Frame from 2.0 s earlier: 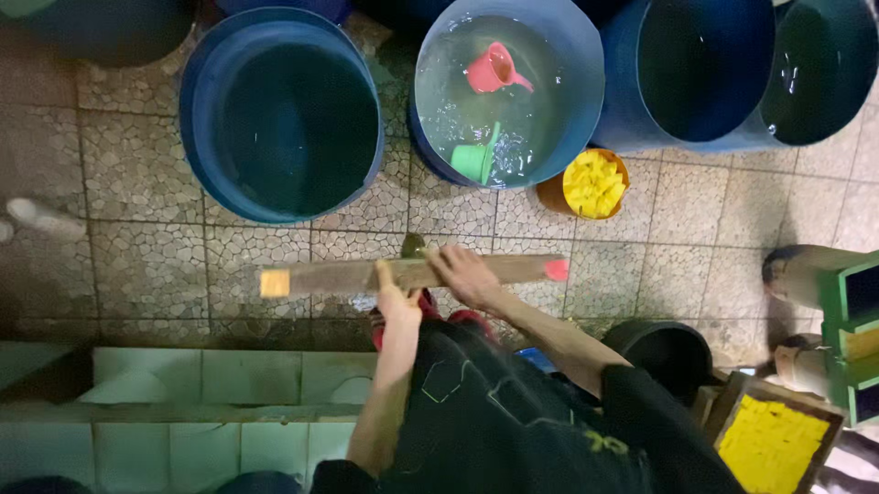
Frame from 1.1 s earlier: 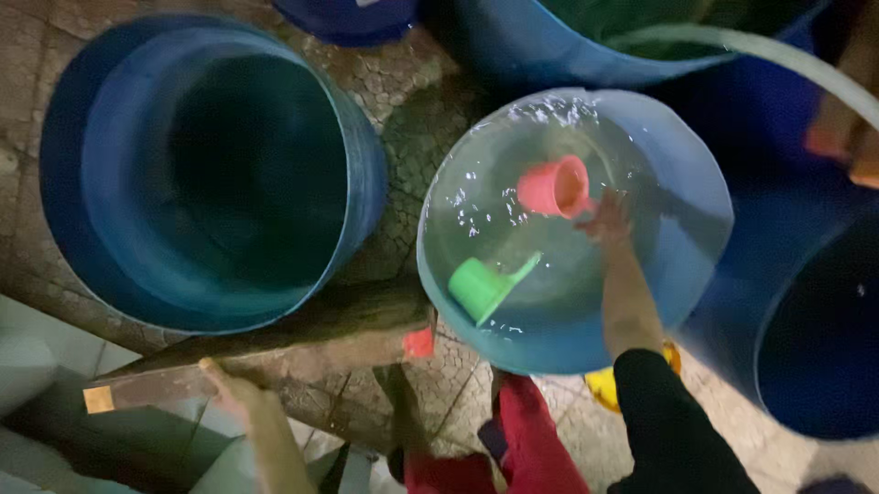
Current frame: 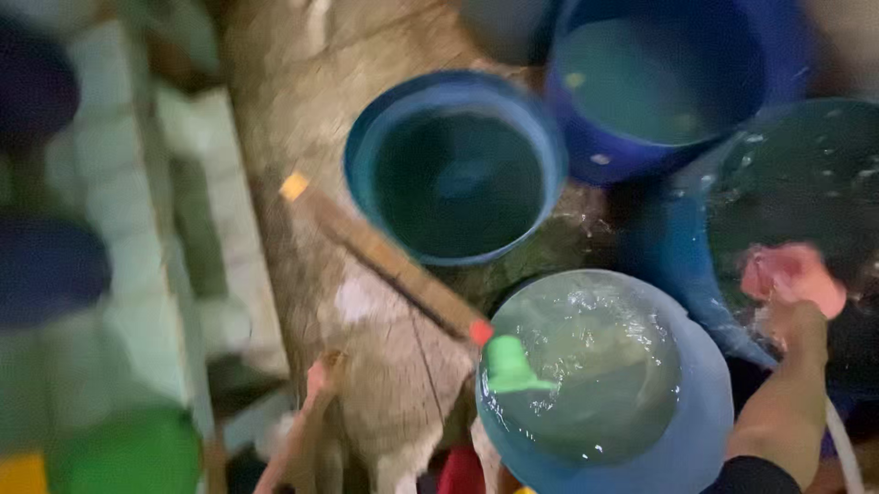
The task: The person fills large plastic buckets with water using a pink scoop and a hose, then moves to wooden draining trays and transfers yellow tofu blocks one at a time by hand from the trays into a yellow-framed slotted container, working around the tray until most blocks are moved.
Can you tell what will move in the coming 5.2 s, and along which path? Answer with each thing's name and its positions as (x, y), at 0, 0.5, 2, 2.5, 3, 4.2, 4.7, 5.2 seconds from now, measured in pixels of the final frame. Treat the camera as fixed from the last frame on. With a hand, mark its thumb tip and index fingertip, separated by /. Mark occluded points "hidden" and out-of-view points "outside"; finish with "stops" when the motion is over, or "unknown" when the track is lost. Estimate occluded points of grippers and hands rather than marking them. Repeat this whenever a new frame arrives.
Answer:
empty wooden draining tray: (387, 261) (387, 261) (387, 261) (387, 261) (393, 292) outside outside outside
pink plastic scoop: (793, 279) (635, 309) (697, 415) (845, 208) stops
left hand: (351, 338)/(345, 335) outside (217, 404)/(234, 400) (187, 391)/(202, 398) (165, 328)/(174, 339) outside outside outside
right hand: (789, 281)/(793, 297) (616, 363)/(619, 403) (668, 418)/(686, 414) (493, 259)/(509, 249) (358, 287)/(396, 240) outside outside outside

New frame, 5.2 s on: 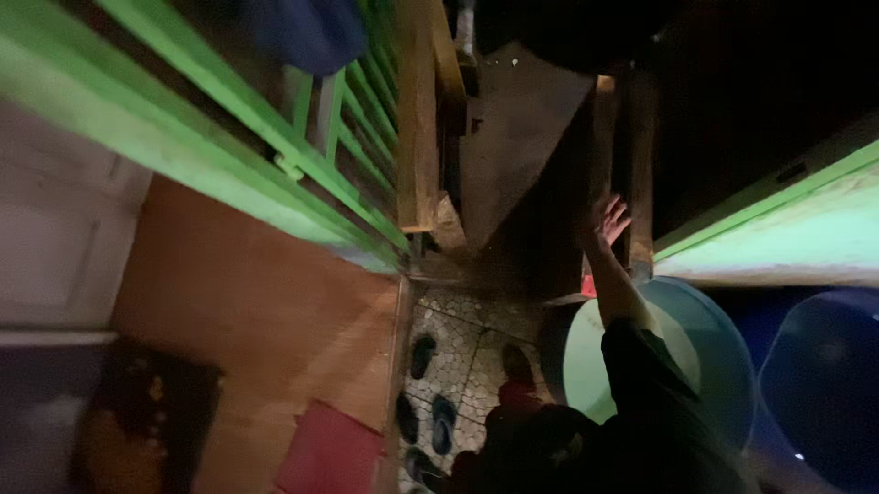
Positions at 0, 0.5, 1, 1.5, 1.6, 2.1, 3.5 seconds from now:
left hand: (404, 443)/(409, 458) (403, 436)/(404, 452) (419, 455)/(410, 471) outside outside outside outside
right hand: (578, 204)/(606, 177) (571, 382)/(587, 357) outside outside outside outside outside

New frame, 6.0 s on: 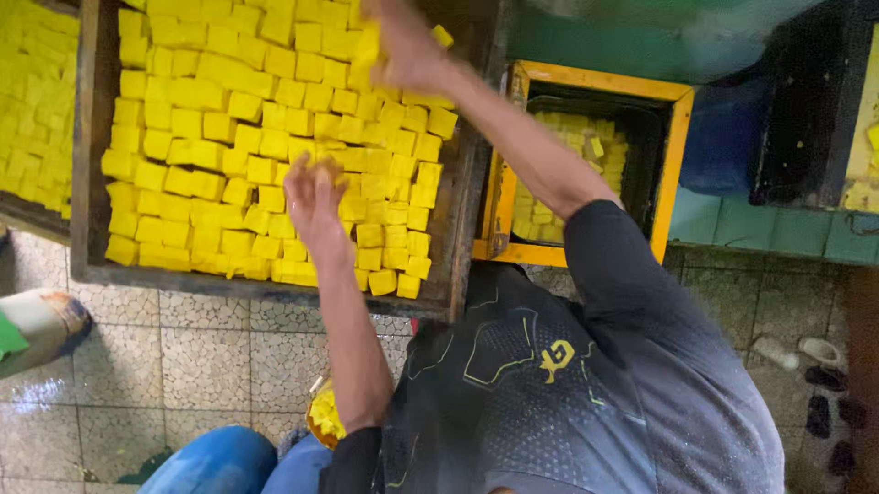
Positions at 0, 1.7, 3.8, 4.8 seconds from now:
handful of yellow tofu blocks: (365, 52) (312, 199) hidden hidden
handful of yellow tofu blocks: hidden hidden (433, 64) (360, 196)
left hand: (320, 174)/(309, 159) (277, 206)/(282, 178) (355, 259)/(344, 254) (333, 190)/(349, 175)
right hand: (360, 81)/(353, 20) (307, 133)/(288, 88) (433, 51)/(433, 42) (349, 46)/(352, 25)

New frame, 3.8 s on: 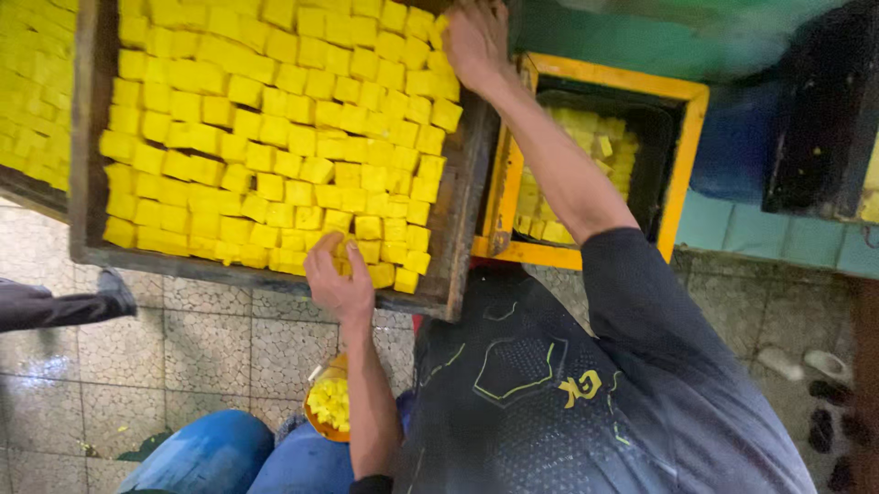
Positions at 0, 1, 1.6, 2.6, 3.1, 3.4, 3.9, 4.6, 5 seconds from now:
handful of yellow tofu blocks: (441, 33) (359, 177) (333, 221) hidden hidden hidden hidden hidden hidden
handful of yellow tofu blocks: hidden hidden hidden hidden (444, 63) (433, 91) (376, 149) (366, 205) (336, 191)
left hand: (351, 245)/(339, 239) (329, 169)/(347, 154) (280, 218)/(303, 190) (345, 254)/(333, 240) (366, 243)/(354, 233) (369, 240)/(359, 230) (362, 162)/(359, 146) (340, 200)/(360, 180) (305, 195)/(315, 173)
right hand: (442, 19)/(442, 9) (350, 10)/outside (341, 228)/(330, 183) (555, 184)/(578, 163) (452, 75)/(450, 56) (439, 98)/(441, 71) (386, 141)/(380, 104) (366, 77)/(369, 49) (341, 104)/(341, 64)

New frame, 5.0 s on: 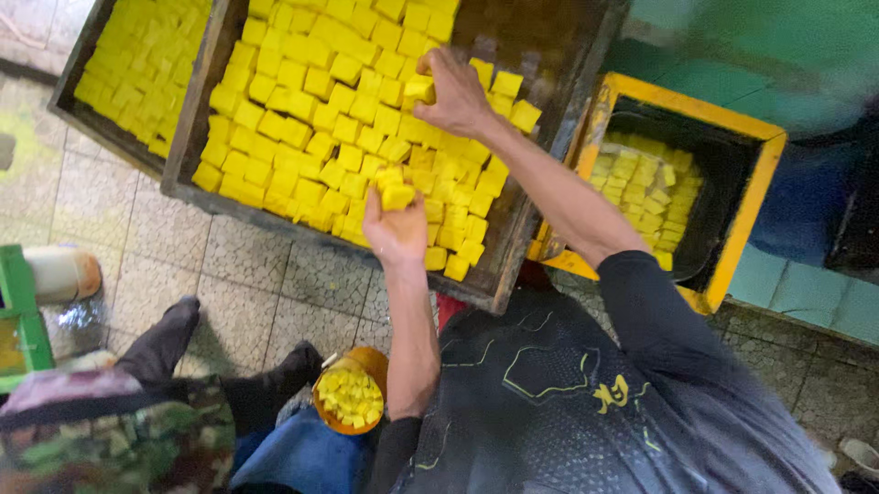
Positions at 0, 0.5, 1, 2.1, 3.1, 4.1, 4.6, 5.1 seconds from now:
handful of yellow tofu blocks: (394, 189) (450, 186) (557, 203) hidden hidden hidden hidden hidden
handful of yellow tofu blocks: hidden hidden hidden (454, 120) (576, 158) hidden hidden hidden
handful of yellow tofu blocks: hidden hidden hidden hidden hidden (454, 92) (425, 204) (399, 210)
left hand: (365, 189)/(377, 170) (404, 179)/(440, 146) (456, 211)/(466, 192) (423, 114)/(408, 91) (446, 200)/(465, 177) (377, 215)/(388, 195) (406, 186)/(424, 175) (376, 199)/(398, 183)
right hand: (415, 110)/(422, 73) (437, 216)/(465, 147) (554, 223)/(571, 186) (482, 145)/(487, 123) (563, 174)/(581, 146) (454, 102)/(461, 84) (469, 137)/(474, 122) (441, 131)/(447, 106)

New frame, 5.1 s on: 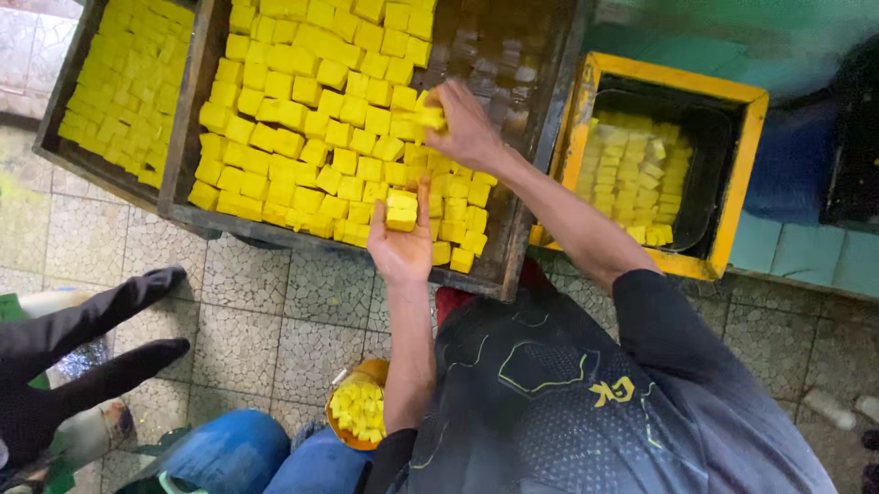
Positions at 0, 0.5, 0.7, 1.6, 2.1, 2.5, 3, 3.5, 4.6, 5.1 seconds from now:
handful of yellow tofu blocks: (401, 209) (406, 193) (447, 224) hidden hidden hidden hidden hidden hidden hidden
handful of yellow tofu blocks: hidden hidden hidden hidden (448, 145) (403, 203) (396, 216) (556, 220) hidden hidden
left hand: (377, 201)/(397, 182) (362, 197)/(382, 173) (406, 211)/(417, 179) (430, 187)/(418, 164) (446, 163)/(445, 137) (401, 208)/(391, 189) (391, 226)/(379, 205) (531, 193)/(553, 177) (619, 244)/(620, 222) (419, 242)/(407, 226)
right hand: (433, 129)/(437, 104) (427, 205)/(419, 157) (444, 265)/(437, 196) (614, 187)/(620, 166) (496, 170)/(499, 147) (492, 177)/(497, 159) (441, 187)/(455, 165) (556, 232)/(579, 186) (656, 180)/(654, 161) (452, 24)/(464, 3)

